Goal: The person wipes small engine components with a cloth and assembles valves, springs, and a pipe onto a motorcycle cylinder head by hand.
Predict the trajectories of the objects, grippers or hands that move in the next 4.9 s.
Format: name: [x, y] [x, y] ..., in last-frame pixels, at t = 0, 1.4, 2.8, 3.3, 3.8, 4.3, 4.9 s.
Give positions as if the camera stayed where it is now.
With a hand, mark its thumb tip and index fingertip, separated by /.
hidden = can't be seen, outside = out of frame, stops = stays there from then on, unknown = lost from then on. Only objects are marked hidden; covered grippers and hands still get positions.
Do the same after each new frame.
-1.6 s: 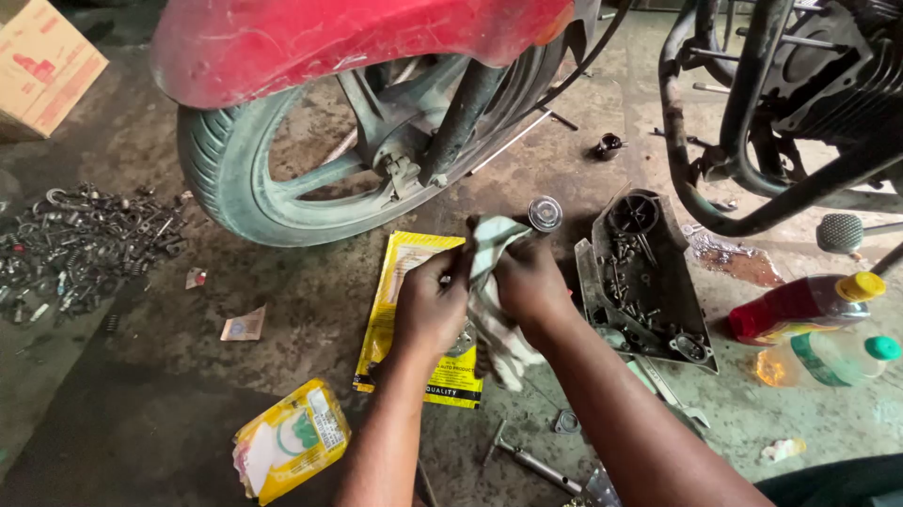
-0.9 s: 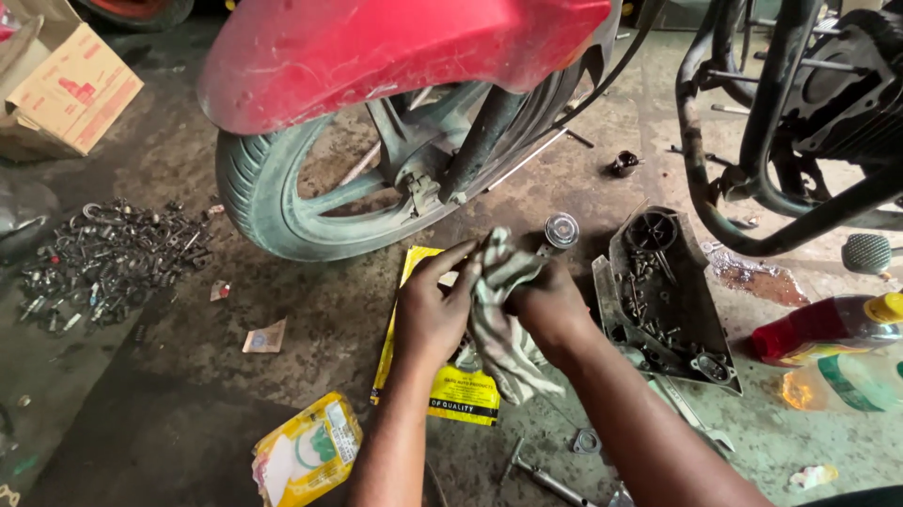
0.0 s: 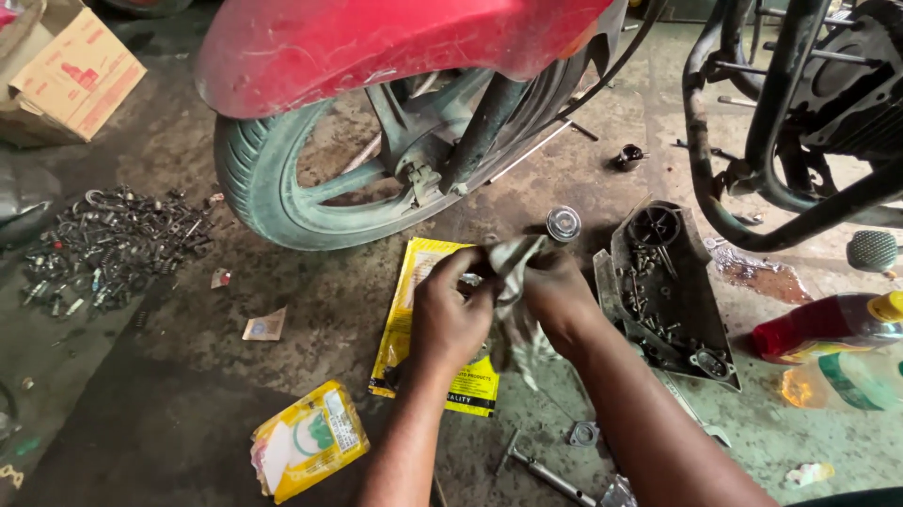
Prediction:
striped cloth rag: [519, 303] [505, 296] [523, 300] [498, 329] [513, 318] [503, 291] [496, 330]
black valve spring: [470, 283] [480, 267] [463, 259] hidden hidden hidden hidden
left hand: [491, 280]/[489, 257] [486, 275]/[479, 254] [462, 268]/[457, 253] [463, 287]/[471, 262] [482, 270]/[480, 254] [478, 269]/[476, 245] [467, 281]/[480, 261]
right hand: [500, 258]/[498, 257] [517, 265]/[501, 247] [526, 264]/[521, 242] [490, 281]/[496, 271] [505, 269]/[499, 255] [510, 247]/[496, 247] [507, 274]/[504, 272]

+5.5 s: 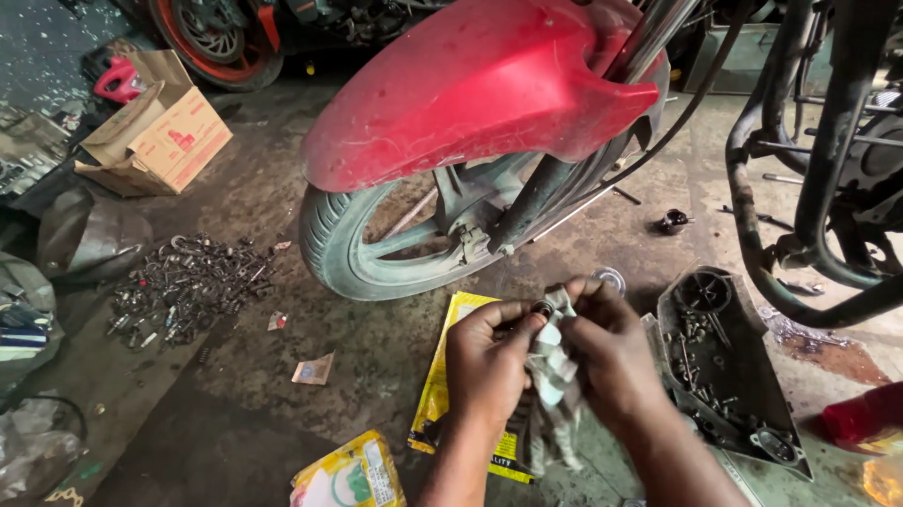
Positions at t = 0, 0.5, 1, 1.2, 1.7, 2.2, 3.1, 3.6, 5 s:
striped cloth rag: [553, 380] [597, 400] [543, 413] [562, 414] [553, 423] [574, 456] [587, 433] stops
black valve spring: [540, 313] [543, 317] [495, 330] [495, 321] hidden hidden [526, 367] stops
left hand: [539, 320]/[541, 316] [532, 316]/[545, 312] [477, 314]/[469, 290] [475, 311]/[471, 293] [501, 316]/[509, 313] [501, 363]/[510, 379] [536, 358]/[530, 357] stops
right hand: [562, 319]/[562, 290] [567, 334]/[560, 296] [553, 333]/[553, 320] [551, 336]/[557, 325] [526, 352]/[522, 334] [552, 406]/[546, 404] [667, 373]/[680, 367] [671, 368]/[680, 370] [678, 385]/[684, 397]

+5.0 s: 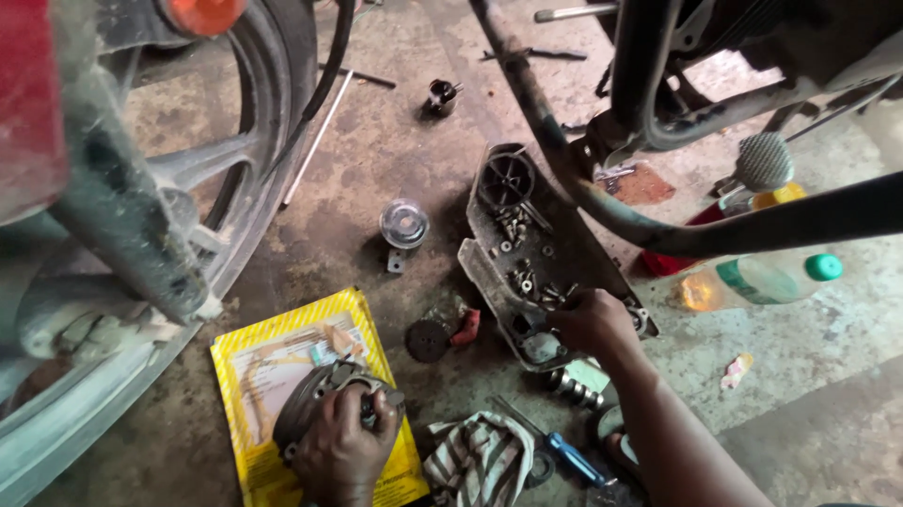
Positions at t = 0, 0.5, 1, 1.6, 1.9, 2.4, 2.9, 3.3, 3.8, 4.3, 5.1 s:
round metal tappet cover: [636, 321] [636, 321] [636, 321] [636, 321] [636, 321] [619, 323] [631, 282] [602, 292] [617, 277] [608, 260] [590, 312]
right hand: [551, 317]/[560, 324] [576, 301]/[579, 301] [525, 324]/[530, 298] [511, 329]/[503, 304] [524, 360]/[506, 327] [601, 338]/[606, 303] [645, 262]/[628, 260] [615, 288]/[600, 283] [631, 256]/[618, 249] [640, 255]/[616, 241] [592, 316]/[588, 309]

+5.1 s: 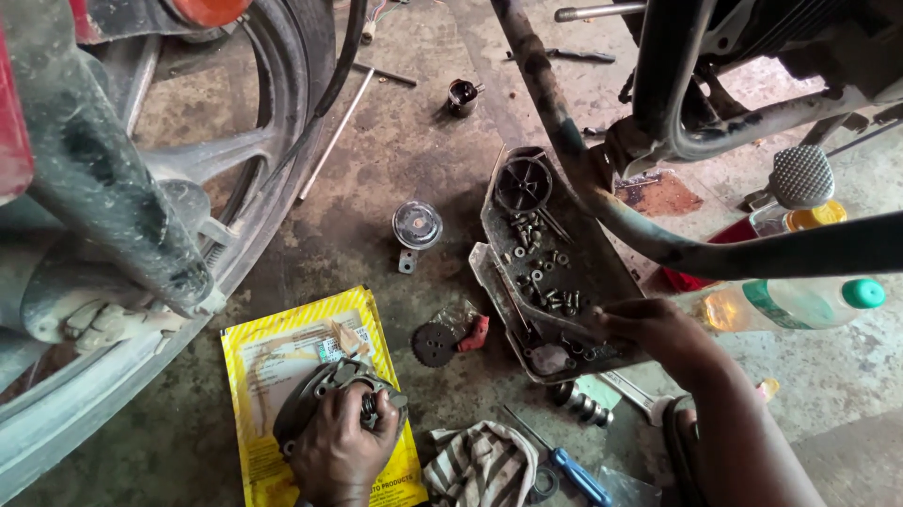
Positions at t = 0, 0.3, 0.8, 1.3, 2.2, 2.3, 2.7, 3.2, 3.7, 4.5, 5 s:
striped cloth rag: [480, 465] [480, 465] [480, 465] [480, 465] [480, 465] [480, 465] [480, 465] [480, 465] [485, 489] outside outside
round metal tappet cover: [607, 321] [566, 355] stops
tiny metal valve part: hidden hidden hidden hidden hidden hidden hidden [506, 412] outside hidden hidden
left hand: [380, 391]/[366, 395] [378, 392]/[364, 396] [377, 392]/[362, 397] [378, 393]/[362, 403] [378, 391]/[361, 402] [377, 392]/[361, 401] [380, 397]/[365, 398] outside outside outside/[418, 499] outside
right hand: [608, 326]/[604, 317] [589, 355]/[580, 343] [557, 310]/[556, 300] [541, 306]/[553, 307] [545, 301]/[527, 295] [549, 303]/[528, 294] [536, 303]/[534, 296] [533, 399]/[515, 401] outside/[506, 487] outside outside

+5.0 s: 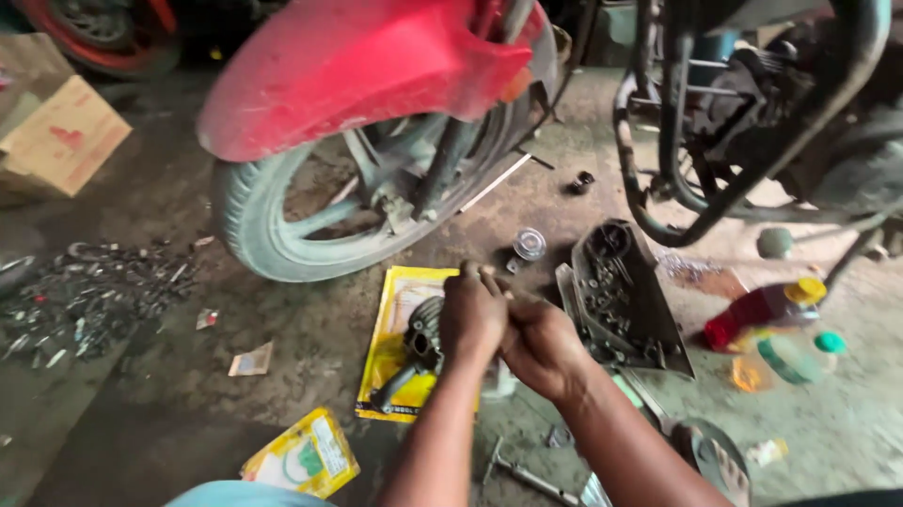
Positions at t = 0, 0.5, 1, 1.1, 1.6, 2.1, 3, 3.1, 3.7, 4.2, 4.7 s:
striped cloth rag: [497, 369] [482, 398] [480, 401] [482, 406] [484, 406] [507, 374] [519, 450] [519, 450] [498, 478] [497, 336] [530, 372]
left hand: [492, 275]/[480, 275] [499, 286]/[479, 276] [470, 295]/[480, 299] [471, 292]/[481, 291] [470, 291]/[469, 283] [506, 306]/[495, 295] [489, 304]/[508, 301] [488, 295]/[511, 290] [454, 307]/[469, 314] [485, 341]/[497, 326] [458, 318]/[469, 329]
right hand: [502, 298]/[477, 273] [490, 311]/[471, 304] [479, 329]/[468, 316] [478, 324]/[470, 317] [469, 339]/[452, 327] [500, 302]/[484, 307] [533, 257]/[503, 252] [489, 295]/[473, 268] [528, 467]/[536, 460] [486, 337]/[480, 324] [507, 343]/[519, 340]

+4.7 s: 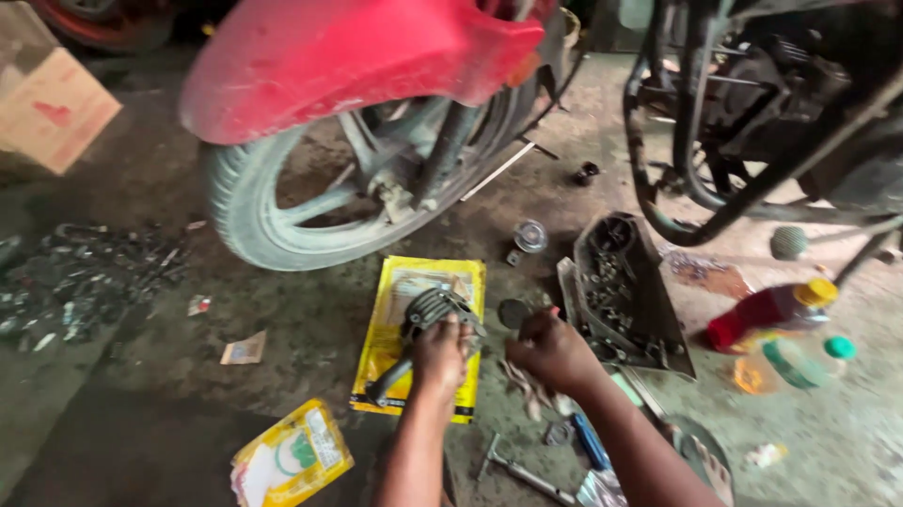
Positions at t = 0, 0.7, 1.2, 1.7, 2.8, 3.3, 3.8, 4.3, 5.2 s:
striped cloth rag: [536, 387] [490, 423] [490, 423] [490, 423] [490, 423] hidden hidden hidden hidden
tiny metal valve part: hidden [470, 307] [491, 285] [493, 271] [504, 278] [550, 303] hidden hidden hidden
left hand: [459, 321]/[471, 333] [422, 279]/[471, 260] [477, 295]/[473, 260] [486, 281]/[484, 258] [494, 283]/[480, 251] [537, 314]/[509, 287] [562, 381]/[541, 331] [511, 364]/[517, 340] [488, 368]/[494, 343]
right hand: [511, 349]/[523, 346] [482, 320]/[476, 296] [502, 298]/[503, 277] [505, 291]/[502, 264] [520, 294]/[517, 262] [561, 313]/[567, 295] [628, 338]/[625, 313] [665, 352]/[656, 327] [659, 349]/[656, 321]

